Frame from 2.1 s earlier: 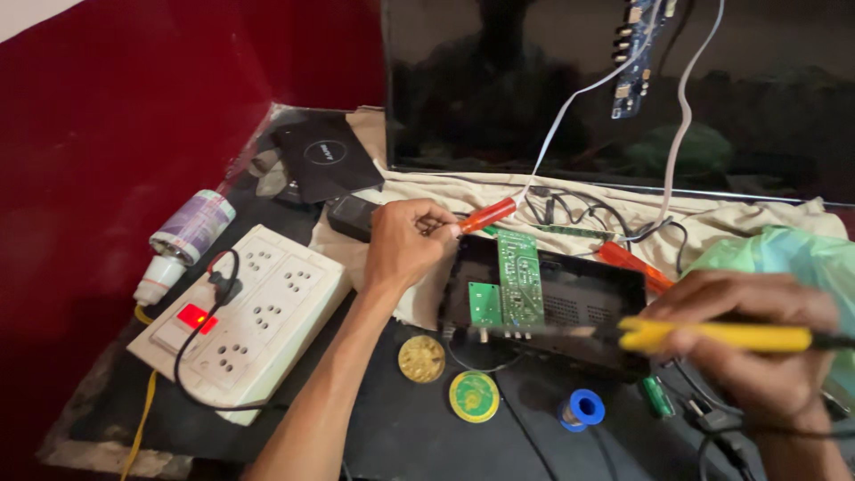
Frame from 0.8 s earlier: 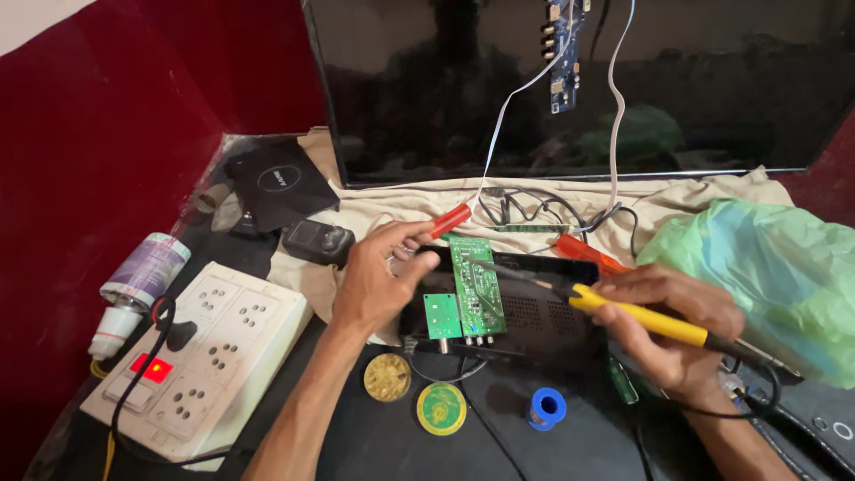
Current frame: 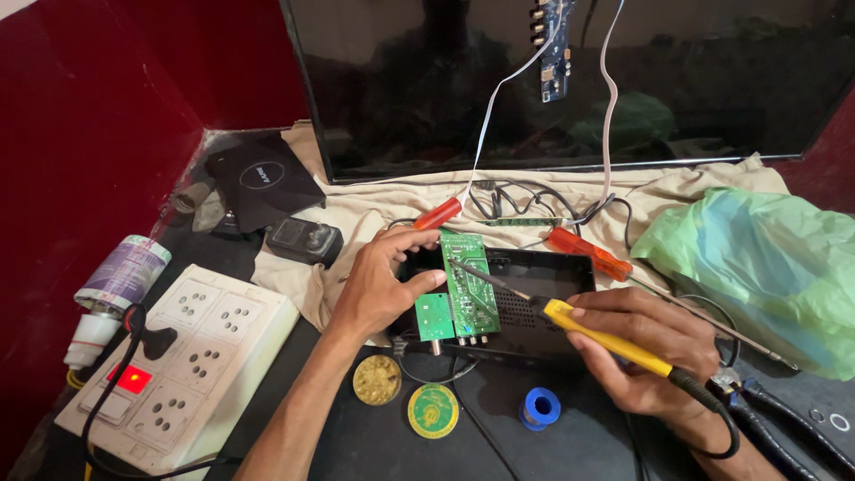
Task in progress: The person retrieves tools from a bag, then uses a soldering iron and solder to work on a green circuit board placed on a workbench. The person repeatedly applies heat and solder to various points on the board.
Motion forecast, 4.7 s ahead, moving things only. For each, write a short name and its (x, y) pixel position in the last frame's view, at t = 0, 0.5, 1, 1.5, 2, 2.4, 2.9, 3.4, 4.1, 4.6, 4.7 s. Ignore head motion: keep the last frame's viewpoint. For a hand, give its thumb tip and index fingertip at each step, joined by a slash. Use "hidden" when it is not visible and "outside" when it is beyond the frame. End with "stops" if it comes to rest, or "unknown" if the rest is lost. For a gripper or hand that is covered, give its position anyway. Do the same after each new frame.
yellow soldering iron: (588, 330) (578, 334) (572, 339) (565, 344) (776, 423) outside outside (562, 368) (552, 357) (547, 358) (545, 355)
right hand: (574, 329)/(574, 307) (563, 335)/(566, 314) (560, 341)/(559, 322) (555, 348)/(556, 332) (764, 414)/(766, 400) outside outside (551, 369)/(561, 341) (541, 358)/(549, 332) stops

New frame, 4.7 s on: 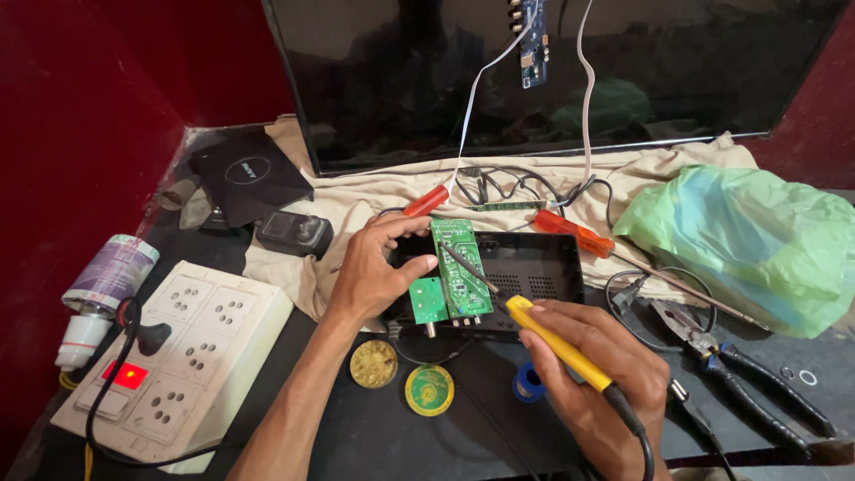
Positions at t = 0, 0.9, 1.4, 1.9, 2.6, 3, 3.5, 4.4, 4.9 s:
yellow soldering iron: (540, 331) (529, 335) (528, 336) (521, 345) (510, 351) (599, 378) outside (580, 318) (575, 321)
left hand: (432, 266)/(430, 224) (432, 265)/(429, 222) (431, 265)/(429, 222) (431, 265)/(429, 222) (432, 265)/(429, 221) (431, 265)/(429, 223) (443, 264)/(439, 226) (445, 282)/(443, 215) (446, 284)/(444, 214)
right hand: (530, 335)/(538, 308) (519, 344)/(527, 317) (519, 343)/(525, 317) (514, 356)/(515, 329) (505, 368)/(499, 338) (601, 402)/(607, 377) outside (564, 315)/(574, 291) (562, 315)/(570, 294)

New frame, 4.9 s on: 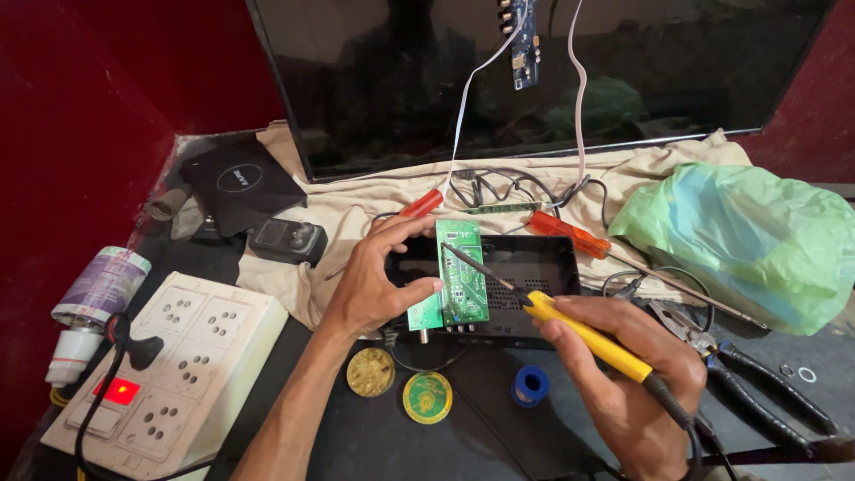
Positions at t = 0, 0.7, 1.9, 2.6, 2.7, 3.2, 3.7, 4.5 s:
yellow soldering iron: (568, 325) (561, 334) (515, 361) (515, 362) (517, 362) (702, 461) (615, 461) (468, 461)
right hand: (554, 319)/(562, 297) (544, 329)/(555, 310) (505, 372)/(511, 343) (504, 370)/(511, 342) (503, 368)/(510, 341) (692, 473)/(698, 443) unknown

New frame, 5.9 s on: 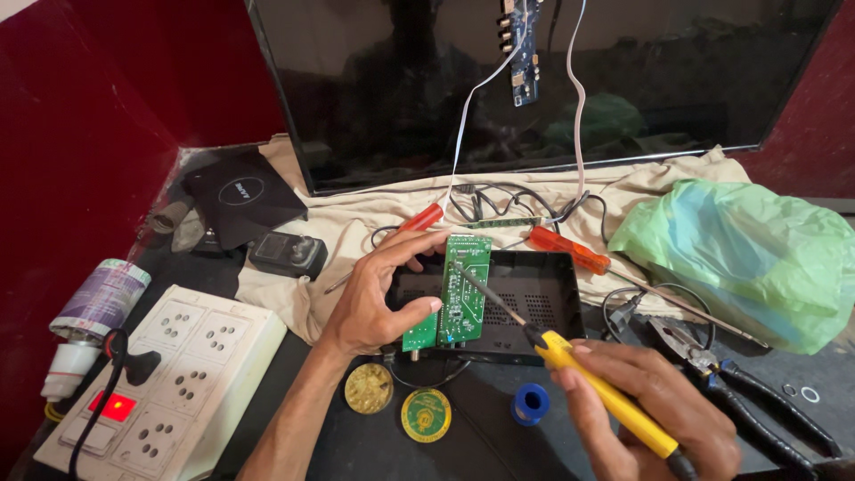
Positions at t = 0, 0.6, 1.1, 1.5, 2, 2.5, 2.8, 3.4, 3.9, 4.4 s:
yellow soldering iron: (581, 374) (584, 378) (589, 377) (588, 373) (589, 373) (596, 369) (607, 347) (605, 320) stops
right hand: (570, 366)/(579, 357) (571, 365)/(583, 356) (574, 361)/(586, 355) (577, 361)/(587, 349) (577, 359)/(586, 346) (584, 357)/(590, 340) (610, 336)/(601, 327) (617, 313)/(600, 309) stops

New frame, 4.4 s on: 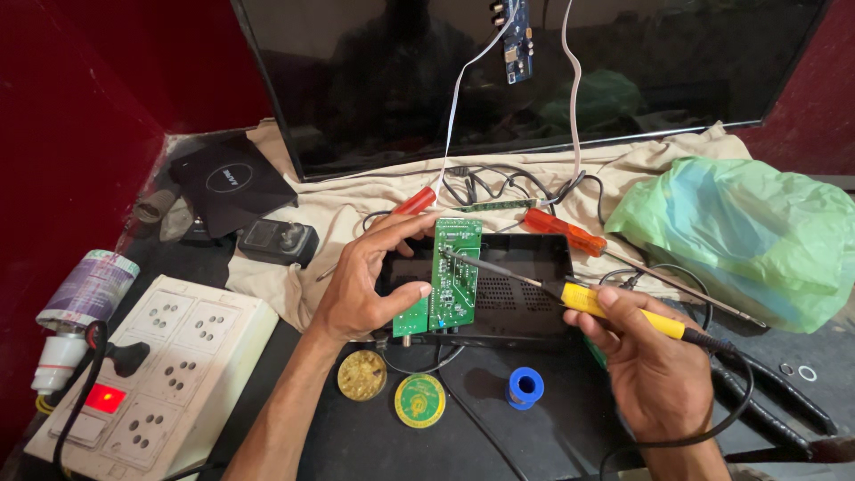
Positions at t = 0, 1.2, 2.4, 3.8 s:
yellow soldering iron: (601, 305) outside (566, 383) (570, 383)
left hand: (423, 296)/(435, 215) (423, 296)/(433, 217) (421, 299)/(432, 218) (419, 294)/(419, 221)
right hand: (615, 296)/(595, 293) outside (555, 376)/(563, 352) (545, 364)/(552, 338)

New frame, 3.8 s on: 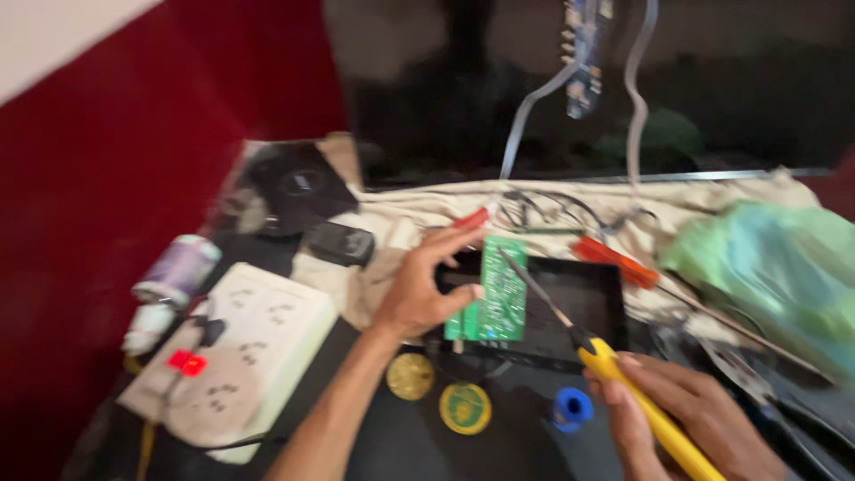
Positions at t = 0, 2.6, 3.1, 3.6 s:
left hand: (476, 298)/(483, 231) outside outside outside
right hand: (601, 370)/(609, 347) outside outside outside

